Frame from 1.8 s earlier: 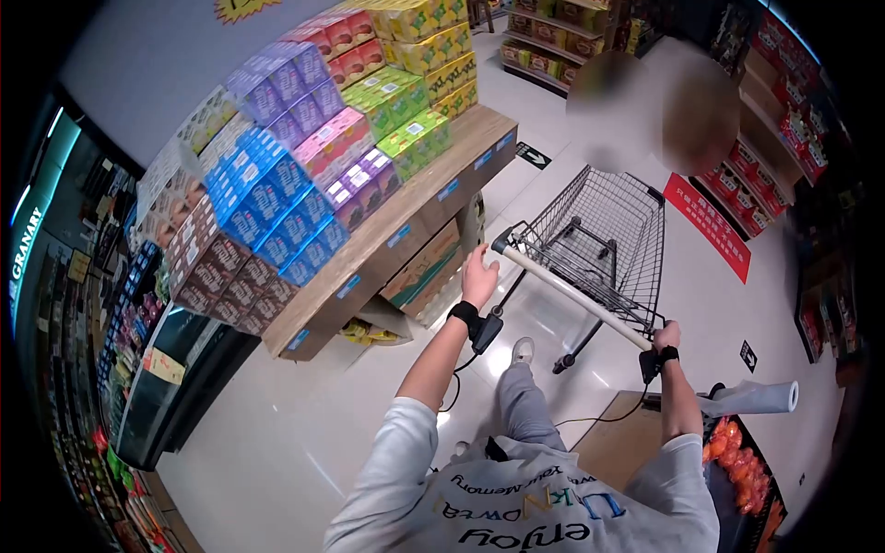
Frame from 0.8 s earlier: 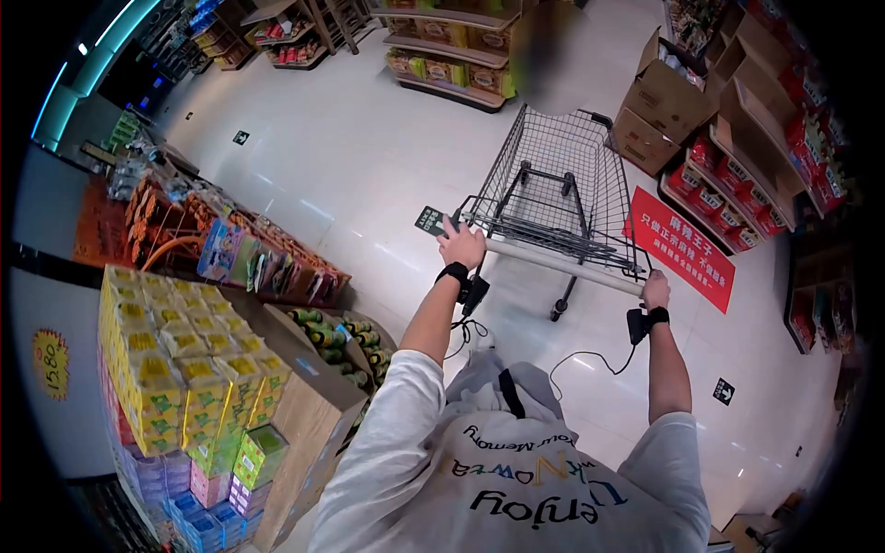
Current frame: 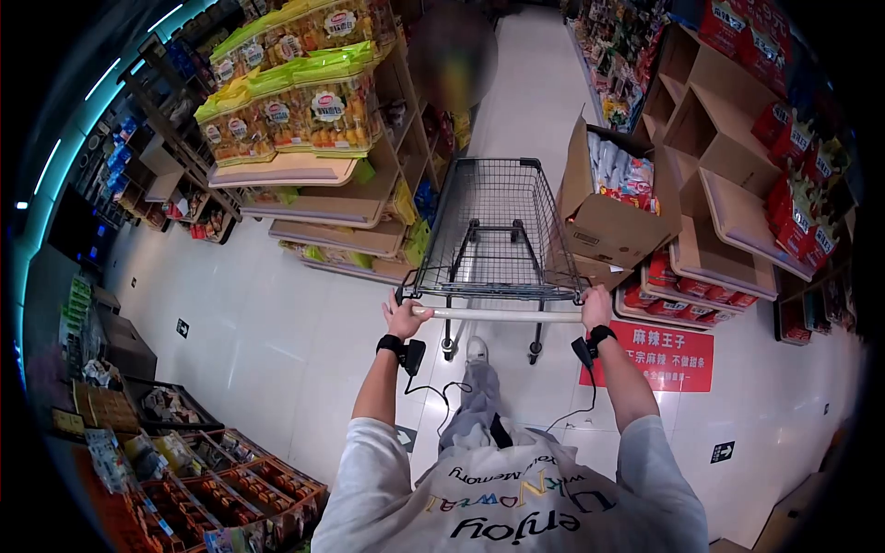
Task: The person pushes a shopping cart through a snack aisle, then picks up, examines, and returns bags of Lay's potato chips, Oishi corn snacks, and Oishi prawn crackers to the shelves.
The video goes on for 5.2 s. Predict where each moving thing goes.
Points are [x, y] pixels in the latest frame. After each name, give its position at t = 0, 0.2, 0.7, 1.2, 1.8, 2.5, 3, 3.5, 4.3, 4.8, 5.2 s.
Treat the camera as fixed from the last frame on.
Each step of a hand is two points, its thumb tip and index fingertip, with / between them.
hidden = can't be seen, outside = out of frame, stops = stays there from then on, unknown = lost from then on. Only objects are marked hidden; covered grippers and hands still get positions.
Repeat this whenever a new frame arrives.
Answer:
metal shopping cart: [495, 235] [499, 183] [513, 106] [523, 69] [528, 42] [529, 21] [524, 21] [526, 5] stops
small pink Lay's chip bag: hidden hidden hidden hidden hidden outside outside outside outside [498, 17] [512, 21]
left hand: [433, 309]/[417, 303] [440, 235]/[428, 231] [460, 130]/[449, 126] [491, 82]/[481, 81] [506, 47]/[501, 48] [512, 30]/[510, 31] [478, 38]/[477, 39] outside outside [496, 15]/[488, 20] [506, 20]/[506, 23]
right hand: [587, 300]/[585, 298] [581, 241]/[578, 238] [541, 137]/[544, 141] [549, 88]/[552, 87] [551, 58]/[554, 57] [531, 23]/[532, 27] [541, 21]/[544, 23] outside outside [499, 13]/[494, 16] [513, 16]/[511, 21]

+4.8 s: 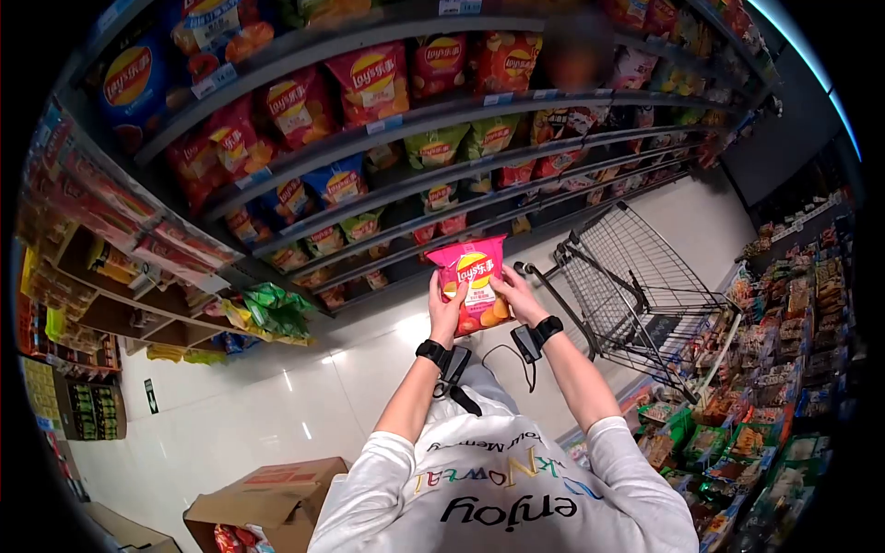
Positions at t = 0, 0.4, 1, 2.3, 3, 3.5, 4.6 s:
small pink Lay's chip bag: [472, 283] [489, 324] [472, 322] [474, 318] [469, 210] [475, 56] [456, 69]
left hand: [463, 280]/[442, 267] [466, 314]/[474, 310] [437, 310]/[453, 307] [436, 312]/[451, 307] [465, 212]/[454, 193] [458, 74]/[450, 51] [463, 98]/[452, 83]
right hand: [490, 275]/[490, 262] [508, 318]/[501, 316] [502, 307]/[482, 311] unknown

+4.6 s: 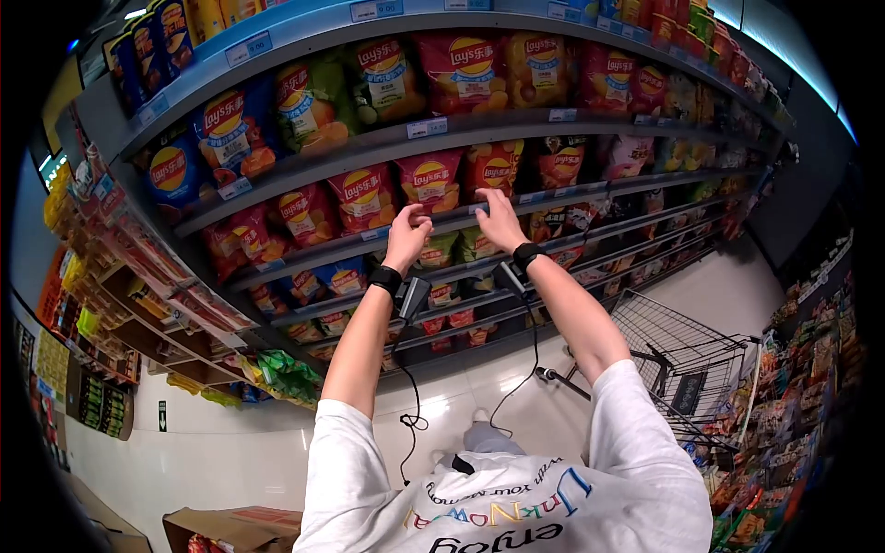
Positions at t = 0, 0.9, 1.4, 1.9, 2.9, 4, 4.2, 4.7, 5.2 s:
large pink Lay's chip bag: [463, 73] [463, 73] [476, 69] [484, 100] [454, 379] [461, 382] [463, 382] [459, 354] [469, 114]
left hand: [428, 218]/[422, 203] [463, 98]/[432, 97] [465, 73]/[438, 91] [477, 108]/[451, 108] [439, 392]/[439, 386] [443, 391]/[446, 389] [444, 392]/[447, 390] [440, 360]/[444, 360] [446, 143]/[441, 130]
right hand: [479, 207]/[480, 189] [491, 86]/[500, 78] [508, 64]/[508, 65] [523, 101]/[522, 101] [481, 372]/[480, 367] unknown

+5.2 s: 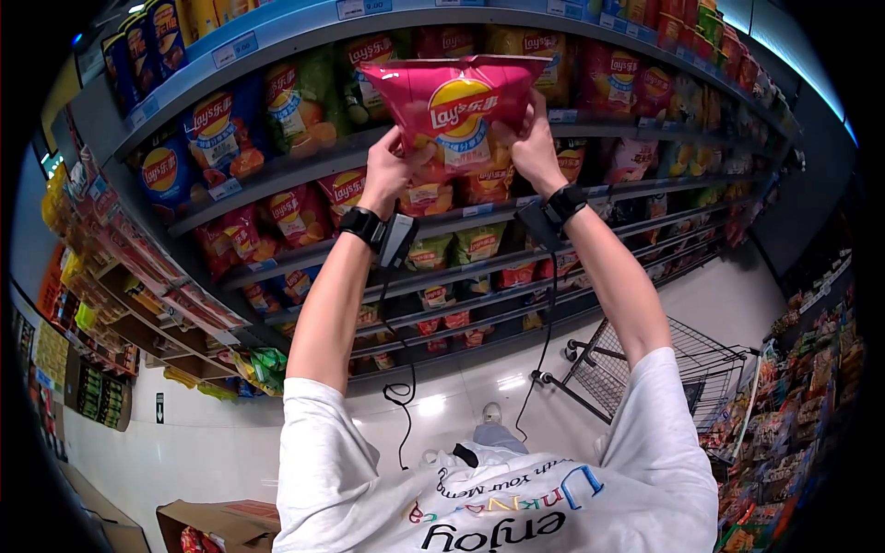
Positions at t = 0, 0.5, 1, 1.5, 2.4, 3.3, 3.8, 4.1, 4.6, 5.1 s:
large pink Lay's chip bag: [456, 116] [469, 67] [458, 75] stops
red and black Lay's chip bag: [570, 160] [570, 160] [570, 160] [570, 160] [584, 178] [521, 354] [495, 369] [502, 374] [510, 377] [509, 379]
left hand: [433, 146]/[429, 132] [451, 82]/[444, 78] [447, 81]/[414, 76] [534, 194]/[533, 180] [574, 188]/[569, 165] [510, 352]/[510, 348] [478, 363]/[483, 368] [483, 367]/[490, 371] [491, 374]/[498, 379] [489, 374]/[496, 381]
right hand: [497, 120]/[517, 83] [509, 73]/[521, 51] [504, 76]/[506, 66] [549, 175]/[557, 156] [580, 186]/[587, 175] [531, 359]/[532, 351] [519, 369]/[511, 365] [524, 374]/[516, 371] [533, 377]/[523, 375] [532, 379]/[521, 378]

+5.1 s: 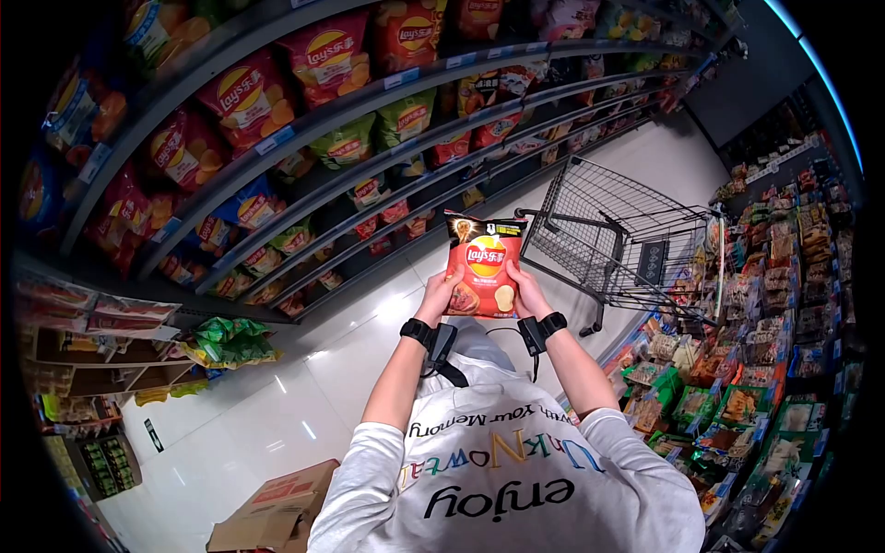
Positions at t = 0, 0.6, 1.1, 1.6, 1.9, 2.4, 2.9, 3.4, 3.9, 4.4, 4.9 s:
red and black Lay's chip bag: [484, 264] [502, 254] [522, 94] [500, 18] stops
light pink Oishi corn snack bag: [568, 18] [568, 18] [568, 18] [568, 18] [568, 18] [568, 18] [575, 19] [604, 20] [571, 107] [526, 210] [514, 222]
left hand: [460, 263]/[468, 270] [479, 250]/[484, 256] [513, 104]/[506, 99] [484, 35]/[470, 28] [478, 36]/[457, 31] [539, 45]/[531, 39] [576, 30]/[553, 27] [600, 27]/[588, 4] [572, 107]/[557, 108] [526, 216]/[514, 214] [499, 228]/[496, 229]
right hand: [510, 259]/[495, 260] [521, 249]/[509, 252] [535, 101]/[529, 97] [520, 24]/[515, 20] [508, 23]/[509, 22] [565, 45]/[566, 39] [590, 27]/[592, 18] [604, 35]/[603, 26] [590, 113]/[590, 101] [547, 204]/[539, 204] [535, 214]/[528, 213]

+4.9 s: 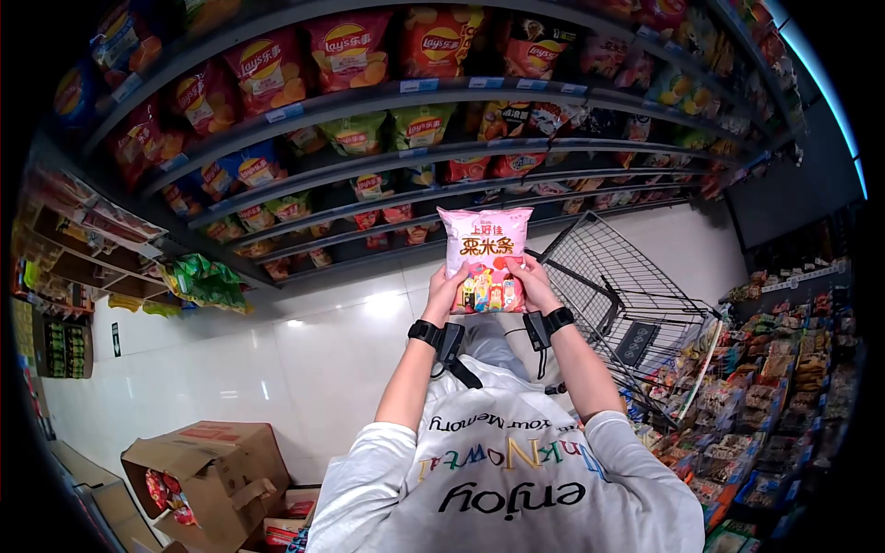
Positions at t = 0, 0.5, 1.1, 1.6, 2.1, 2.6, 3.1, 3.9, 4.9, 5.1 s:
light pink Oishi corn snack bag: [485, 259] [504, 264] [532, 268] [525, 259] [578, 202] [651, 77] [632, 73] [621, 70] stops
left hand: [466, 259]/[466, 259] [467, 259]/[476, 260] [502, 262]/[503, 260] [498, 254]/[499, 253] [572, 207]/[558, 186] [639, 88]/[630, 66] [611, 77]/[605, 64] [606, 91]/[601, 83] [502, 136]/[478, 121] [508, 123]/[490, 116]
right hand: [508, 256]/[504, 254] [533, 262]/[523, 263] [559, 273]/[548, 269] [553, 260]/[543, 258] [578, 215]/[576, 206] [651, 94]/[656, 80] [636, 85]/[637, 81] [628, 95]/[644, 89] [516, 125]/[517, 119] [522, 112]/[522, 112]

